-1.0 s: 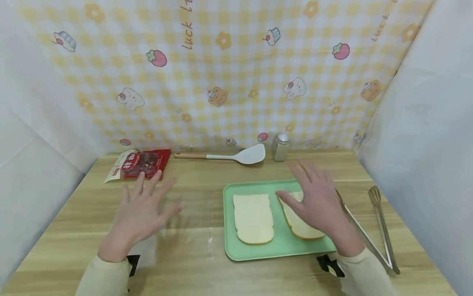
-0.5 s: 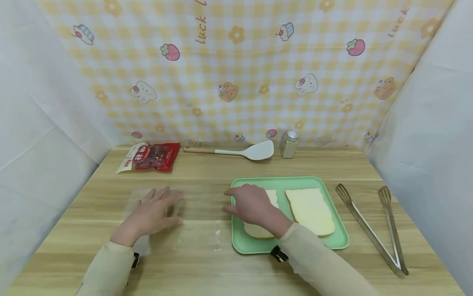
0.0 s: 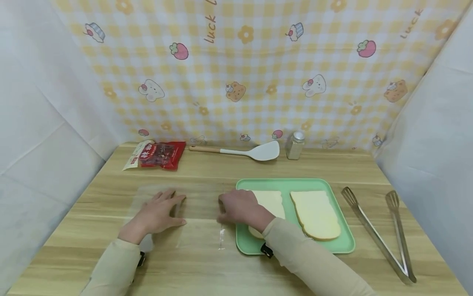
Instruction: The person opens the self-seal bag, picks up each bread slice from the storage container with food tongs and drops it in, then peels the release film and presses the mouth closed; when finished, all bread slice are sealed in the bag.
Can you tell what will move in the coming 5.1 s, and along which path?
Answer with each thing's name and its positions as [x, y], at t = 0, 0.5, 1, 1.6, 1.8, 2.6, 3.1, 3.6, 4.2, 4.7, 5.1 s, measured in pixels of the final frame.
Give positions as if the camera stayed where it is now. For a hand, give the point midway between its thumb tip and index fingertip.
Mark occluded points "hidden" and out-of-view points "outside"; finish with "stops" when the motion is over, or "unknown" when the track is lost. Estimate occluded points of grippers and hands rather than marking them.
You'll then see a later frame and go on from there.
clear plastic self-seal bag: [185, 218] [185, 218] [184, 215] [183, 213] stops
left hand: [182, 211] [178, 211] [176, 208] [171, 208] stops
right hand: [221, 217] [222, 217] [222, 217] [222, 218] [222, 218] [221, 216] [220, 215] [252, 187] [379, 198] [385, 217] [384, 227]

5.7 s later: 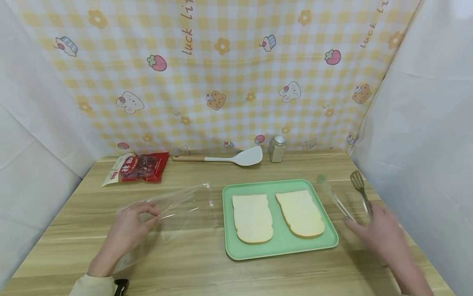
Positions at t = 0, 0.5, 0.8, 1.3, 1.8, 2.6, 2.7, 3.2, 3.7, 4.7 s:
metal food tongs: [356, 212] [298, 235] [281, 248] [276, 248] [282, 247] [284, 242] [281, 241] [278, 240] [278, 240] [277, 226]
white bread slice: [253, 219] [253, 219] [253, 219] [253, 219] [255, 217] [257, 216] [257, 216] [256, 215] [255, 216] [246, 203]
right hand: [357, 210] [298, 238] [280, 250] [275, 251] [284, 249] [284, 244] [282, 244] [278, 244] [277, 245] [281, 232]

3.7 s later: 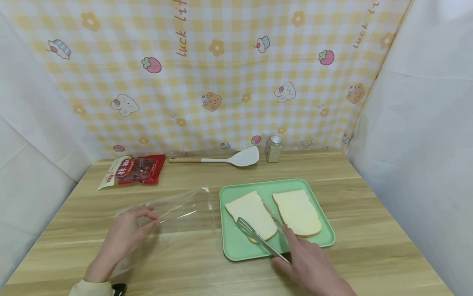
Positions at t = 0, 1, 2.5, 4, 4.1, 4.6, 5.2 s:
metal food tongs: [275, 239] [274, 226] [249, 212] [237, 208] [237, 208] [234, 209] [229, 210]
white bread slice: [252, 216] [243, 203] [217, 215] [203, 217] [202, 216] [200, 218] [193, 222]
left hand: [154, 224] [153, 223] [153, 219] [157, 218] [158, 218] [158, 217] [164, 216]
right hand: [274, 245] [278, 232] [259, 219] [241, 211] [240, 211] [238, 211] [231, 214]

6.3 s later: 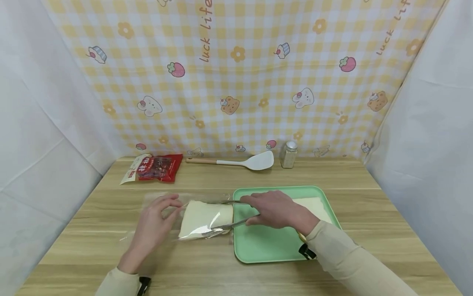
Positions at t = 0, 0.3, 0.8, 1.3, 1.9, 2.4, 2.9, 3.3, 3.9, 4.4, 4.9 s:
metal food tongs: [238, 212] [234, 213] [226, 215] [221, 217] [217, 217] [213, 216] [211, 216] [208, 217] [212, 217] [223, 217] [220, 216]
white bread slice: [205, 220] [200, 220] [194, 220] [191, 220] [186, 222] [183, 222] stops
right hand: [241, 216] [237, 216] [229, 216] [225, 218] [222, 220] [217, 219] [214, 219] [213, 219] [216, 220] [226, 220] [224, 218]

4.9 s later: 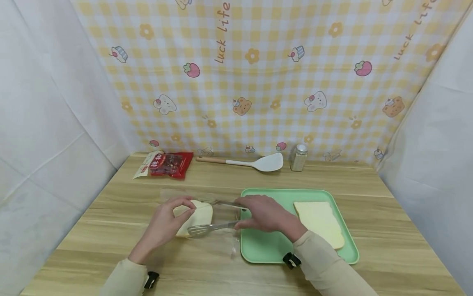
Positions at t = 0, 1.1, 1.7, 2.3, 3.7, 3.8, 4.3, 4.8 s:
metal food tongs: [228, 215] [236, 213] [292, 206] [348, 246] [343, 248] [341, 249] [340, 249] [324, 239]
white bread slice: [319, 224] [319, 224] [319, 224] [319, 224] [316, 221] [313, 218] [309, 219] [292, 216]
right hand: [232, 217] [239, 215] [296, 212] [355, 256] [344, 262] [343, 265] [342, 261] [329, 249]

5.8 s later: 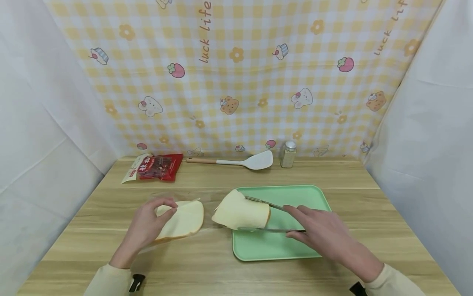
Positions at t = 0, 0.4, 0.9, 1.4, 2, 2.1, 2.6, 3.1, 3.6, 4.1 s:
metal food tongs: [278, 219] [274, 218] [265, 209] [261, 208] [258, 204] [258, 205] [260, 205] [252, 209] stops
white bread slice: [242, 213] [237, 217] [230, 214] [226, 216] [223, 215] [224, 215] [225, 215] [217, 218] stops
left hand: [172, 211] [172, 211] [172, 211] [172, 211] [171, 208] [171, 207] [170, 207] [172, 211] [186, 212] [194, 216]
right hand: [282, 225] [278, 223] [271, 211] [265, 208] [262, 204] [263, 204] [264, 204] [257, 208] stops

